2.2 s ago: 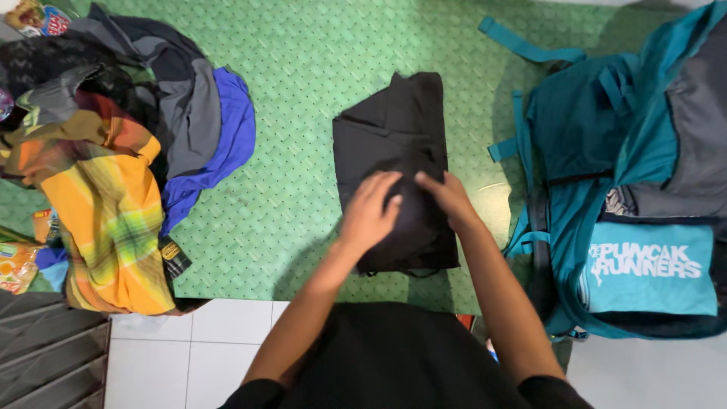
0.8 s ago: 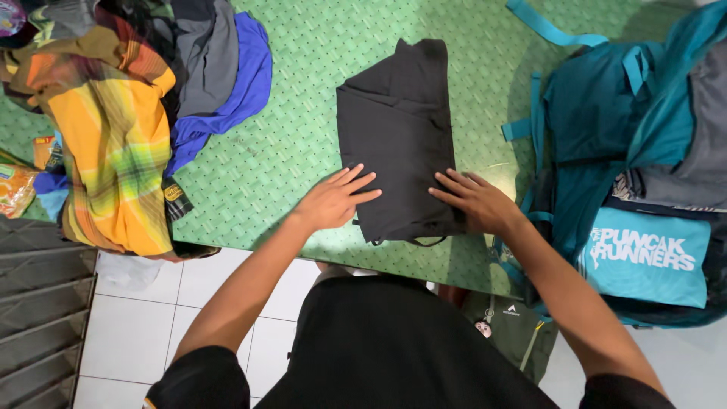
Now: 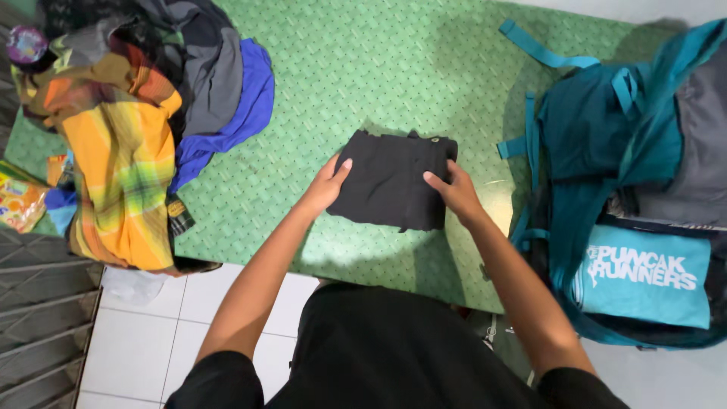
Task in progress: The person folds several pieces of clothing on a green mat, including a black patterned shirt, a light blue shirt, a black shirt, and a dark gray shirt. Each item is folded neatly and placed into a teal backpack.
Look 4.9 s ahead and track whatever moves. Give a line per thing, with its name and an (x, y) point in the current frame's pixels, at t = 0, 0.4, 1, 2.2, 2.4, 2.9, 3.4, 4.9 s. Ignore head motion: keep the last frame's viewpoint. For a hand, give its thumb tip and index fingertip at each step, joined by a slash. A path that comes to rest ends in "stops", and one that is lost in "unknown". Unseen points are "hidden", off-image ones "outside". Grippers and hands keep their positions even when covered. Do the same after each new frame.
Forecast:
black folded garment with metal button: (392, 181) (401, 181) (393, 176) (399, 222) (402, 240) (638, 286) (632, 288) (663, 281)
left hand: (350, 161)/(354, 153) (361, 176)/(357, 147) (382, 182)/(370, 146) (373, 213)/(371, 184) (376, 226)/(376, 197) (588, 284)/(599, 263) (596, 288)/(593, 268) (530, 304)/(531, 289)
right hand: (429, 178)/(431, 168) (439, 171)/(461, 147) (400, 177)/(405, 144) (432, 226)/(453, 224) (436, 244)/(461, 241) (686, 298)/outside (677, 291)/(688, 267) (553, 308)/(553, 293)

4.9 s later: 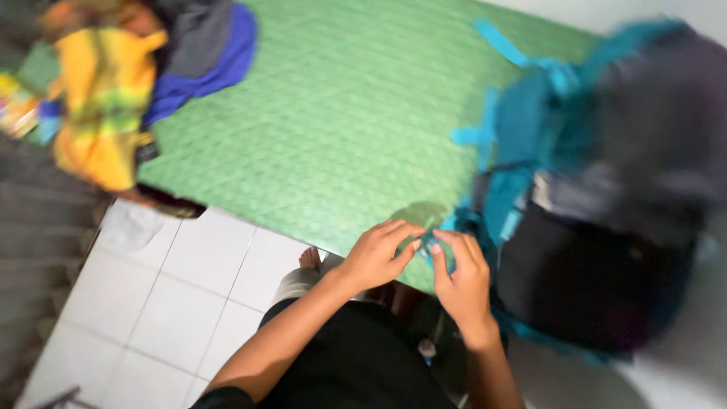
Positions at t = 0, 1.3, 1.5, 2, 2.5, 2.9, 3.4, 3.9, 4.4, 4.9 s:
dark gray pants with light gray panels: (195, 36) (171, 19) (162, 30) (200, 60) (300, 169) (296, 222) (214, 261) (159, 345) (168, 377) (186, 391)
royal blue garment: (222, 66) (222, 66) (222, 66) (203, 91) (212, 97) stops
left hand: (418, 243)/(422, 230) (136, 81)/(126, 59) (135, 75)/(123, 57) (176, 94)/(165, 75) (290, 175)/(295, 161) (299, 219)/(306, 209) (218, 294)/(224, 284) (139, 353)/(147, 336) (164, 345)/(163, 334) (183, 374)/(192, 347)
right hand: (436, 248)/(437, 234) (198, 84)/(212, 85) (193, 64)/(197, 65) (224, 38)/(225, 18) (352, 203)/(356, 193) (335, 257)/(343, 246) (235, 300)/(242, 263) (188, 354)/(197, 344) (199, 351)/(208, 336) (218, 340)/(225, 327)

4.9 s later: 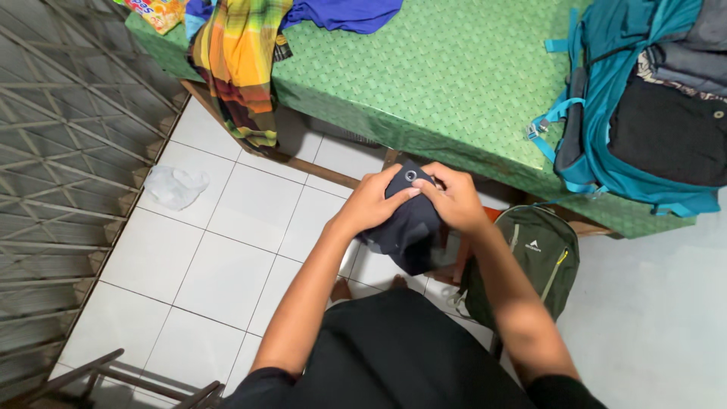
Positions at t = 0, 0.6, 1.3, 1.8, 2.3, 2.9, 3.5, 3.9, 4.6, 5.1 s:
dark gray pants with light gray panels: (407, 218) (381, 199) (356, 210) (382, 197) (410, 158) (462, 23) (463, 59) (466, 47) stops
left hand: (412, 196)/(407, 180) (354, 168)/(353, 159) (313, 173)/(313, 163) (290, 184)/(288, 174) (315, 135)/(310, 130) outside (427, 106)/(422, 78) (442, 55)/(438, 27) (425, 59)/(414, 66) (419, 67)/(411, 66)
right hand: (417, 184)/(417, 176) (414, 227)/(422, 205) (429, 251)/(441, 260) (495, 190)/(503, 184) (535, 139)/(542, 126) outside (474, 123)/(496, 125) (495, 61)/(505, 60) (498, 73)/(491, 80) (489, 84)/(488, 88)

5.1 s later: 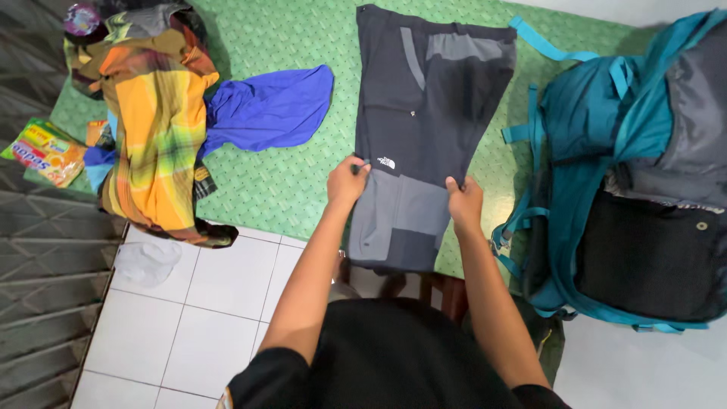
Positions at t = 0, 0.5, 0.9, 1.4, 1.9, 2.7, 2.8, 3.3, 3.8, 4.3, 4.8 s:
dark gray pants with light gray panels: (418, 142) (410, 162) (373, 222) (305, 306) (288, 399) (377, 236) (385, 221) (400, 154) (412, 142) (405, 178) (388, 174)
left hand: (369, 166)/(361, 163) (339, 173)/(337, 181) (308, 237)/(314, 223) (237, 323)/(239, 311) (232, 337)/(230, 323) (328, 173)/(330, 165) (345, 136)/(347, 129) (399, 126)/(397, 91) (402, 148)/(408, 117) (397, 194)/(397, 165) (291, 205)/(272, 209)
right hand: (449, 180)/(448, 182) (454, 190)/(457, 196) (421, 270)/(431, 249) (367, 379)/(369, 367) (381, 397)/(389, 386) (455, 202)/(462, 193) (461, 163)/(466, 156) (440, 123)/(440, 91) (431, 140)/(445, 114) (417, 188)/(441, 169) (393, 177)/(397, 156)

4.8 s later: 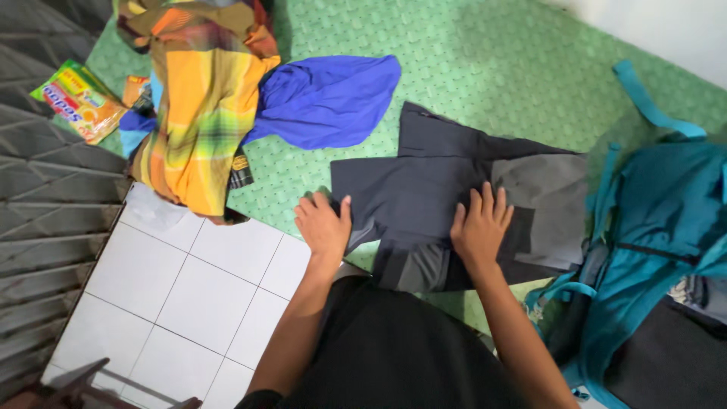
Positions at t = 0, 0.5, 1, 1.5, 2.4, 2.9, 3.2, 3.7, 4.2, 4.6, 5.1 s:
dark gray pants with light gray panels: (454, 202) (466, 209) (484, 216) (481, 206) (473, 161) (461, 191) (449, 239) (446, 233) (448, 220) (455, 218) (434, 203)
left hand: (344, 203)/(324, 202) (341, 159)/(330, 163) (476, 209)/(471, 193) (450, 215)/(456, 182) (427, 246)/(445, 210) (400, 243)/(422, 240) (414, 209)/(434, 207) (398, 204)/(425, 172) (424, 181)/(428, 162) (446, 228)/(453, 193) (433, 197)/(446, 181)
right hand: (458, 207)/(470, 187) (417, 189)/(419, 166) (525, 189)/(494, 188) (483, 214)/(512, 197) (469, 259)/(468, 213) (487, 274)/(461, 249) (501, 230)/(485, 218) (508, 230)/(499, 211) (536, 208)/(547, 196) (478, 220)/(492, 191) (475, 224)/(491, 231)

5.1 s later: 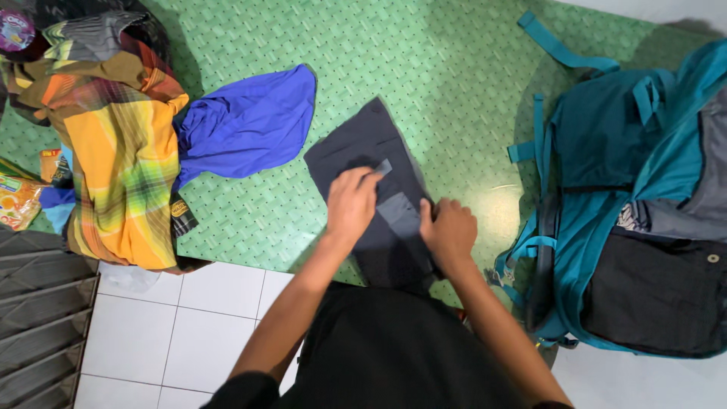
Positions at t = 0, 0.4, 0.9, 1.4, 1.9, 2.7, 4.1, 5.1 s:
dark gray pants with light gray panels: (377, 195) (379, 199) (413, 78) (397, 190) (396, 196) (391, 179) (371, 197) (668, 348)
left hand: (374, 190)/(380, 171) (354, 212)/(318, 192) (373, 90)/(331, 32) (348, 224)/(371, 201) (363, 213)/(358, 213) (381, 184)/(377, 151) (364, 194)/(358, 166) (672, 347)/outside
right hand: (424, 204)/(441, 206) (396, 185)/(417, 172) (468, 91)/(464, 87) (436, 232)/(432, 211) (435, 217)/(426, 216) (403, 177)/(401, 146) (387, 189)/(411, 187) (683, 385)/(668, 356)

